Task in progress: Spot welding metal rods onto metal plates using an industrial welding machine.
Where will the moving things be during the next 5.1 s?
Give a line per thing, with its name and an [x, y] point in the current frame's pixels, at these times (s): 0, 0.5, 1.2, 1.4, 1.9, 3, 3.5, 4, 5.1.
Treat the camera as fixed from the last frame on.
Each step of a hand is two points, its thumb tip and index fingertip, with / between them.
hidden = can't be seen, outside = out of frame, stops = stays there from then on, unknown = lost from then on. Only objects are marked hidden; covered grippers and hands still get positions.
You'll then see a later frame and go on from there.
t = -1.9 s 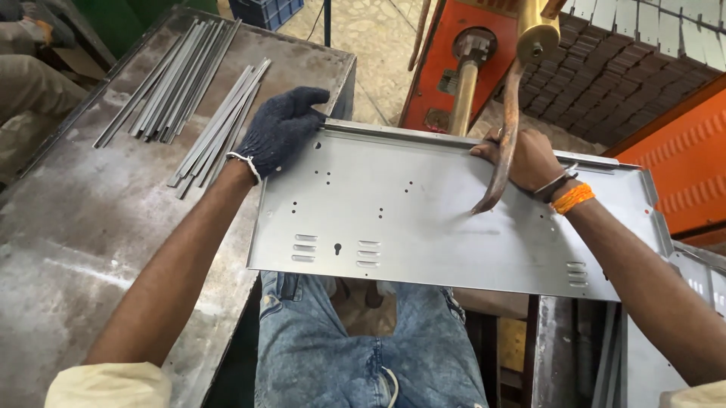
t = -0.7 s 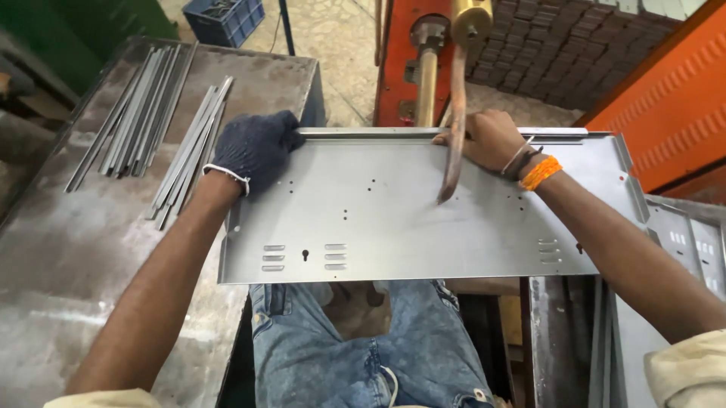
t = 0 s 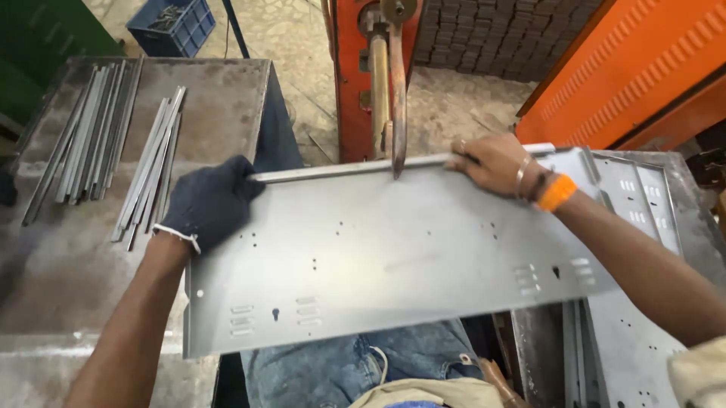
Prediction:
vented grey metal plate: [399, 247] [412, 259] [474, 251] [477, 249] [530, 242] [412, 256] [350, 258] [335, 257] [304, 298]
long dark metal guide bar: [397, 169] [404, 184] [467, 178] [469, 175] [511, 170] [402, 177] [366, 183] [365, 181] [320, 221]
thin silver metal rod: [391, 164] [399, 179] [462, 173] [464, 171] [507, 164] [397, 172] [346, 180] [339, 177] [293, 222]
left hand: [257, 177]/[245, 175] [266, 196]/[255, 188] [327, 187]/[321, 177] [330, 190]/[323, 179] [377, 172]/[366, 167] [277, 184]/[265, 179] [360, 190]/[352, 176] [371, 185]/[349, 182] [319, 230]/[295, 226]
right hand: [448, 165]/[465, 163] [454, 180]/[469, 174] [499, 179]/[525, 170] [499, 185]/[520, 171] [515, 170]/[527, 160] [494, 175]/[506, 173] [425, 182]/[445, 183] [422, 180]/[425, 172] [445, 197]/[440, 190]

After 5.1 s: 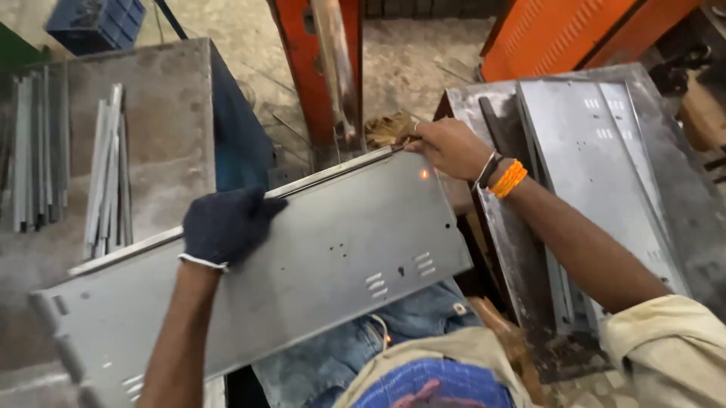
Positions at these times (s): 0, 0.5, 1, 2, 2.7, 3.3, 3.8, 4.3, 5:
vented grey metal plate: [267, 278] [307, 283] [288, 282] [138, 401] [138, 346] stops
vented grey metal plate: [590, 198] [590, 198] [590, 198] [590, 198] [590, 198] [590, 198] [565, 188] [442, 145] [355, 167]
long dark metal guide bar: [284, 195] [314, 208] [313, 207] [330, 228] [376, 229] [577, 219] [607, 166] [542, 93] [473, 147]
thin silver metal rod: [255, 202] [286, 215] [281, 221] hidden hidden hidden hidden hidden hidden
left hand: [284, 205]/[260, 206] [319, 235]/[300, 210] [320, 232]/[302, 209] [81, 378]/[79, 381] [315, 210]/[334, 215] [514, 222]/[517, 224] [547, 235]/[543, 217] [429, 233]/[418, 200] [303, 263]/[291, 240]
right hand: [410, 146]/[404, 140] [407, 200]/[409, 157] [338, 210]/[344, 196] [372, 229]/[383, 220] [392, 250]/[405, 233] [577, 236]/[586, 235] [585, 178]/[583, 182] [525, 176]/[528, 155] [502, 179]/[495, 175]

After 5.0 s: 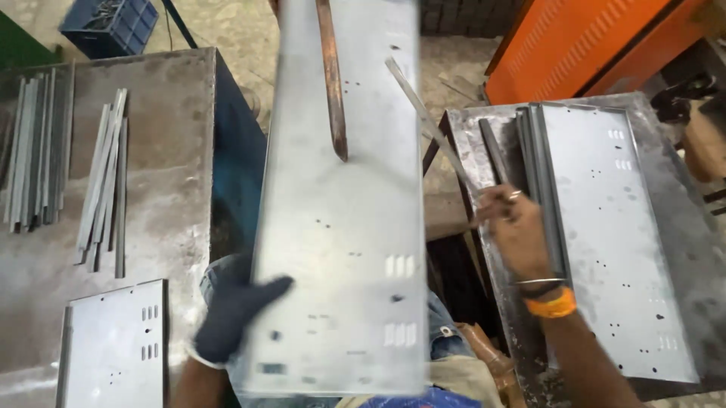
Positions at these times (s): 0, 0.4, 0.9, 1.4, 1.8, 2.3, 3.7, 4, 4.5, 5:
vented grey metal plate: [344, 187] [343, 177] [353, 177] [365, 168] [378, 156] [379, 157] [356, 176] [365, 179] [357, 169] [358, 159]
long dark metal guide bar: [459, 170] [474, 136] [349, 92] [375, 86] [376, 81] [391, 81] [346, 92] [350, 92] [341, 90] [338, 88]
thin silver metal rod: hidden hidden hidden hidden hidden [115, 140] [191, 195] [288, 146] [318, 93] [326, 86]
silver metal channel strip: [93, 181] [93, 181] [93, 181] [93, 181] [93, 181] [63, 159] [87, 182] stops
left hand: [288, 281]/[279, 258] [238, 176]/[214, 110] [214, 131]/[214, 117] [98, 138]/[101, 143] [140, 231]/[106, 221] [162, 205]/[132, 198] [52, 254]/[58, 253] [218, 164]/[217, 166] [222, 102]/[207, 92] [179, 135]/[179, 129]
right hand: [487, 202]/[481, 198] [463, 144]/[471, 135] [363, 95]/[375, 81] [388, 90]/[391, 83] [401, 92]/[402, 80] [423, 94]/[418, 91] [360, 85]/[366, 78] [358, 85]/[362, 80] [361, 90]/[354, 84] [363, 86]/[372, 83]

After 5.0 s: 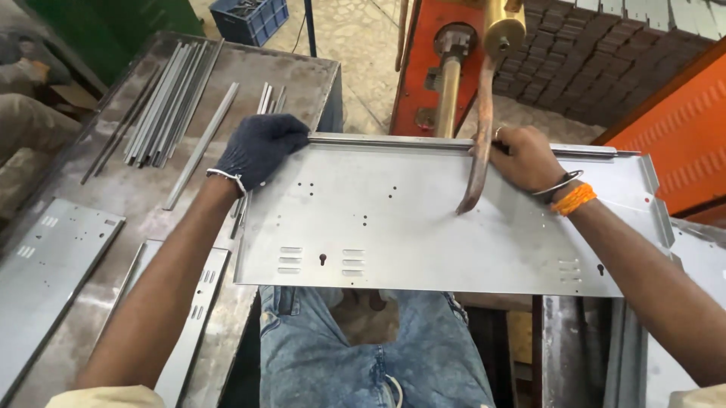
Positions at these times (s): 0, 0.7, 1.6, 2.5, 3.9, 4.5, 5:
vented grey metal plate: [448, 215] [446, 210] [447, 220] [438, 275] [548, 310] [602, 316] [440, 289]
long dark metal guide bar: [459, 146] [460, 144] [469, 151] [452, 198] [558, 228] [613, 236] [469, 206]
thin silver metal rod: [448, 141] [448, 138] [458, 145] [453, 191] [560, 221] [609, 229] [465, 199]
left hand: [304, 140]/[305, 134] [301, 132]/[304, 119] [315, 144]/[318, 134] [312, 187]/[313, 176] [404, 184]/[417, 163] [439, 186]/[455, 156] [332, 194]/[318, 189]
right hand: [479, 150]/[488, 150] [469, 152]/[480, 143] [475, 149]/[488, 154] [490, 206]/[504, 209] [574, 232]/[618, 249] [610, 238]/[646, 246] [531, 223]/[546, 208]

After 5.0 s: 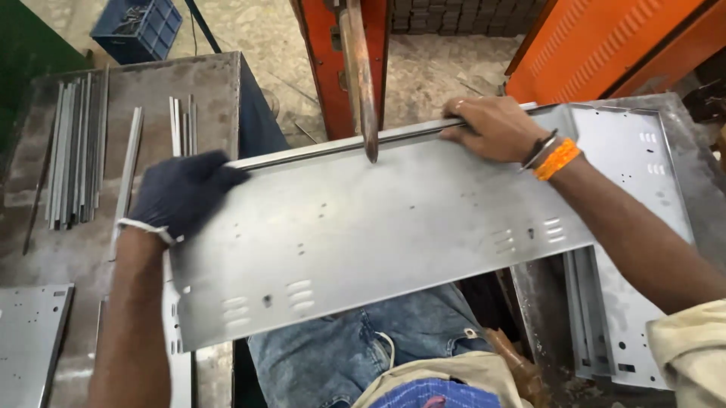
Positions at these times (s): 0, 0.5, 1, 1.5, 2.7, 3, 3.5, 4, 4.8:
vented grey metal plate: [380, 227] [306, 249] [305, 243] [220, 267] [309, 295] [305, 295] [283, 298] [170, 377] [130, 342]
long dark metal guide bar: [380, 141] [319, 164] [330, 165] [256, 177] [323, 224] [335, 225] [422, 179] [434, 227] [376, 259]
thin silver metal rod: [374, 135] [308, 162] [308, 168] [228, 178] [296, 230] [292, 237] [271, 237] hidden hidden
left hand: [245, 174]/[232, 176] [262, 183]/[247, 145] [348, 170]/[317, 174] [275, 180]/[248, 187] [336, 241]/[319, 222] [337, 240]/[320, 224] [316, 238]/[297, 226] [159, 281]/[159, 288] [312, 240]/[320, 231]
right hand: [440, 136]/[452, 119] [401, 145]/[421, 146] [399, 149]/[417, 151] [406, 148]/[414, 144] [398, 222]/[396, 191] [368, 229]/[367, 193] [430, 183]/[443, 177] [446, 232]/[455, 233] [389, 276]/[399, 264]

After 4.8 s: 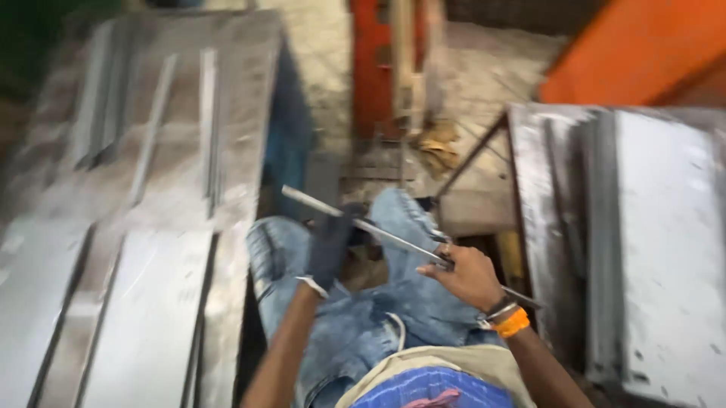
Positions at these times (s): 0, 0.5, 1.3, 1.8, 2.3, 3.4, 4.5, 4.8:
vented grey metal plate: [672, 249] [672, 249] [664, 258] [594, 224] [438, 178] [422, 155] [421, 142] [417, 137]
long dark metal guide bar: [411, 247] [657, 356] [647, 260] outside [548, 171] [433, 61] [444, 55] [444, 52]
left hand: [349, 219]/[356, 211] [573, 268]/[569, 256] [579, 280]/[572, 275] [554, 245]/[554, 228] [407, 237]/[405, 211] [286, 100]/[290, 87] [216, 163]/[208, 165] [227, 182]/[220, 185]
right hand: [422, 266]/[433, 255] [629, 272]/[660, 281] [626, 287]/[641, 290] [698, 246]/[692, 246] [531, 218]/[530, 195] [426, 74]/[449, 48] [460, 60]/[466, 55] [459, 61]/[467, 57]

